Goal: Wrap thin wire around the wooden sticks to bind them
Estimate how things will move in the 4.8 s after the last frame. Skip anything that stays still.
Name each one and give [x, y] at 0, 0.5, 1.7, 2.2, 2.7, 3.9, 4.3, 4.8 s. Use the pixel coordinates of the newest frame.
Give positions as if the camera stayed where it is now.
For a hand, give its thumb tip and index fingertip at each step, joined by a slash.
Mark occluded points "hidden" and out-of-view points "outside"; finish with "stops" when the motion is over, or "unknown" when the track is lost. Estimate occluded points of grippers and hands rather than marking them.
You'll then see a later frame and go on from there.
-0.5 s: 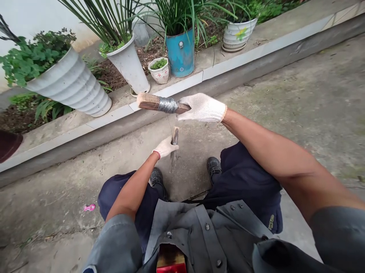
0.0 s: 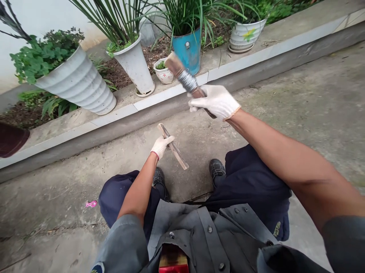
wooden stick with thick wire coil: [190, 84] [210, 70] [208, 74] [192, 100] [165, 119] [179, 139] [188, 127] [177, 124]
long flat wooden stick: [173, 146] [118, 153] [90, 150] [140, 144] [161, 160] stops
left hand: [175, 138]/[170, 139] [132, 126]/[147, 129] [124, 128]/[128, 127] [145, 132]/[142, 132] unknown
right hand: [189, 105]/[191, 101] [200, 92]/[202, 86] [197, 103]/[196, 95] [191, 117]/[197, 113] [176, 129]/[179, 126] [192, 145]/[193, 142] [191, 129]/[191, 128] [189, 134]/[191, 132]

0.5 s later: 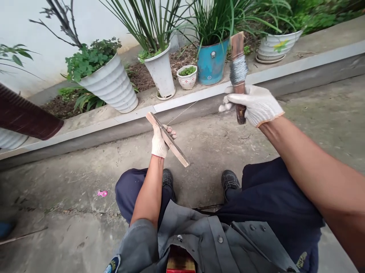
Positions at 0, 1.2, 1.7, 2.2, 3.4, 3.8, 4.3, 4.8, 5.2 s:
wooden stick with thick wire coil: [239, 77] [237, 81] [216, 105] [185, 121] [196, 142] [206, 132] [197, 127] [211, 136] [198, 140]
long flat wooden stick: [168, 140] [130, 139] [164, 141] [190, 165] stops
left hand: [154, 124]/[167, 129] [146, 125]/[149, 125] [163, 131]/[160, 132] unknown
right hand: [226, 98]/[228, 93] [221, 108]/[222, 100] [213, 121]/[219, 118] [194, 132]/[197, 129] [209, 149]/[210, 147] [209, 134]/[209, 133] [208, 138]/[209, 137] [216, 143]/[214, 140] [212, 145]/[213, 142]

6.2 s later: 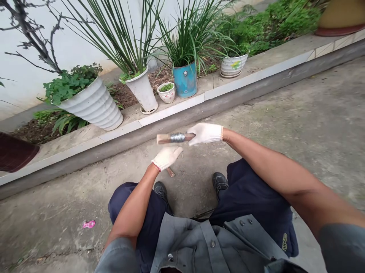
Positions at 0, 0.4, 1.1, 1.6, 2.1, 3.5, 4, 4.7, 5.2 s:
wooden stick with thick wire coil: [180, 137] [193, 140] [181, 125] [195, 167] [182, 125] [195, 141] [177, 132] [188, 162] [191, 137]
right hand: [191, 145]/[193, 142] [200, 141]/[198, 140] [189, 133]/[191, 132] [207, 163]/[205, 161] [189, 136]/[189, 131] [203, 143]/[202, 141] [189, 145]/[191, 140] [202, 162]/[201, 158] [201, 140]/[199, 139]

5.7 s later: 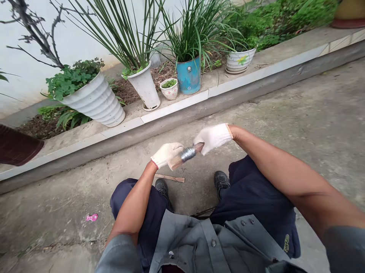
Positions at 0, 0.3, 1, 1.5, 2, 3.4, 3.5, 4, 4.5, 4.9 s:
wooden stick with thick wire coil: [190, 152] [183, 132] [182, 140] [195, 150] [179, 135] [181, 156] [183, 154] [183, 138] [177, 150] [168, 151]
long flat wooden stick: [169, 177] [169, 177] [169, 177] [169, 177] [169, 177] [169, 177] [169, 177] [196, 190] [181, 197] [176, 199]
right hand: [204, 153]/[203, 150] [193, 136]/[193, 135] [194, 145]/[195, 143] [205, 148]/[203, 147] [188, 144]/[190, 141] [194, 155]/[190, 155] [194, 154]/[191, 153] [194, 145]/[194, 143] [185, 155]/[189, 150] [198, 171]/[196, 162]

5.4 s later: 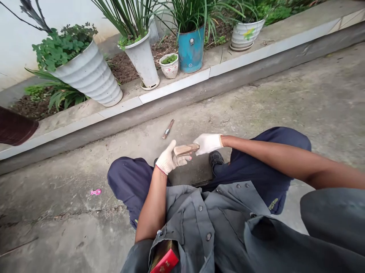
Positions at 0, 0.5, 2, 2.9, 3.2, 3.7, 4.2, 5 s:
long flat wooden stick: [191, 149] [248, 155] [189, 82] [176, 86] [183, 87] [165, 65] [180, 71] [173, 75]
left hand: [176, 142]/[189, 148] [190, 148]/[190, 139] [179, 112]/[179, 118] [173, 111]/[173, 117] [173, 113]/[173, 119] [176, 110]/[176, 115] [176, 104]/[175, 107] [169, 95]/[167, 105]
right hand: [197, 155]/[199, 152] [197, 158]/[198, 154] [189, 102]/[190, 100] [179, 103]/[181, 102] [186, 110]/[186, 108] [186, 122]/[187, 120] [181, 114]/[183, 114] [177, 110]/[180, 108]

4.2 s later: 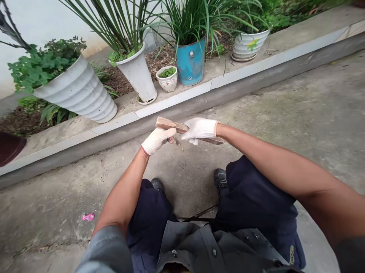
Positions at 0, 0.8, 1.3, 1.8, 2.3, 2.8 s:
long flat wooden stick: [188, 130] [179, 125] [192, 114] [194, 146] [197, 120] [204, 173]
left hand: [177, 131]/[176, 132] [169, 121]/[166, 130] [178, 138]/[180, 140] [181, 141]/[176, 147] [183, 146]/[181, 152] [191, 156]/[189, 160]
right hand: [183, 141]/[185, 140] [179, 136]/[182, 132] [194, 121]/[196, 116] [203, 147]/[204, 144] [198, 127]/[200, 125] [216, 173]/[215, 167]

